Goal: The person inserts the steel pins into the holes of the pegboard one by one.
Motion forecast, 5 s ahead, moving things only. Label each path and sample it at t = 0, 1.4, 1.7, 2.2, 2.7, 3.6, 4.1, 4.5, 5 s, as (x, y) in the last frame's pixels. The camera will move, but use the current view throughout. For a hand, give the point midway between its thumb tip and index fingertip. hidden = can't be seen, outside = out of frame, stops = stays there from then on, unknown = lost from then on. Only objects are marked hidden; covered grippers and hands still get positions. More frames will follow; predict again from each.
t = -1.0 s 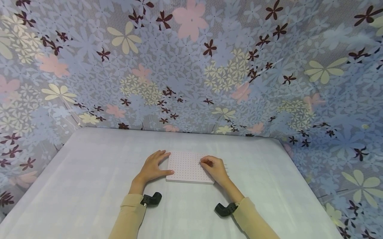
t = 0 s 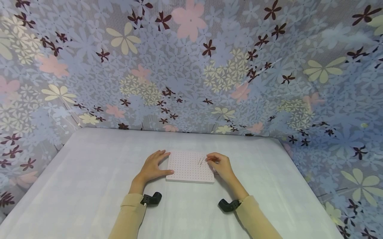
thin steel pin: hidden (217, 162) (217, 162) (217, 162) (218, 160) (216, 159) (212, 159) (209, 160) (206, 160)
right hand: (212, 159) (222, 161) (222, 161) (222, 161) (223, 158) (221, 154) (218, 154) (215, 156) (212, 158)

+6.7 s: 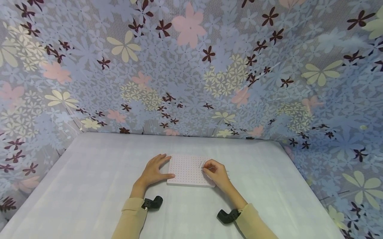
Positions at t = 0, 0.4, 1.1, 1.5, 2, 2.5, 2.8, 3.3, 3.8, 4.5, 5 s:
right hand: (208, 167) (208, 168) (210, 167) (209, 168) (208, 170) (211, 169) (214, 168) (222, 166) stops

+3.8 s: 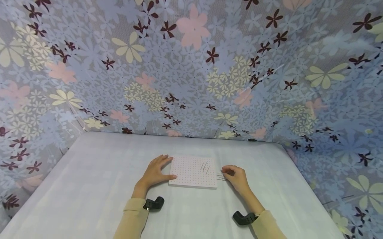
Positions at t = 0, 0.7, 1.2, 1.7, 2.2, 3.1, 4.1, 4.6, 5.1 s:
thin steel pin: (221, 173) (221, 172) (223, 169) (224, 169) (226, 168) (219, 167) (208, 167) stops
right hand: (227, 170) (226, 171) (227, 168) (230, 165) (233, 165) (224, 164) (212, 165) stops

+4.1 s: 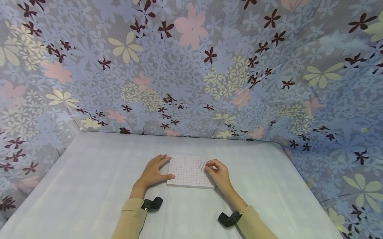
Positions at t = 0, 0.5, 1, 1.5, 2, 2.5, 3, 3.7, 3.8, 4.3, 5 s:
right hand: (210, 165) (211, 165) (209, 166) (208, 168) (208, 169) (211, 166) (217, 166) (223, 170) (223, 170) stops

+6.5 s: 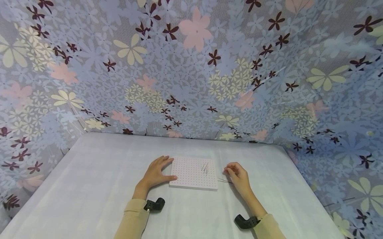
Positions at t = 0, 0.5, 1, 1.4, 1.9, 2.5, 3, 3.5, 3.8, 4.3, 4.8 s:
thin steel pin: (225, 172) (221, 169) (213, 168) (211, 168) (209, 169) (209, 170) (208, 170) (208, 172) stops
right hand: (231, 167) (227, 165) (220, 165) (217, 165) (215, 165) (214, 167) (213, 168) (213, 169) stops

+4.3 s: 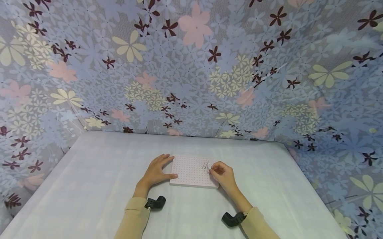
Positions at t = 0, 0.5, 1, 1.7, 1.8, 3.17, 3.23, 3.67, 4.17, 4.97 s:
right hand: (215, 169) (216, 169) (213, 171) (211, 176) (211, 176) (226, 171) (227, 171) stops

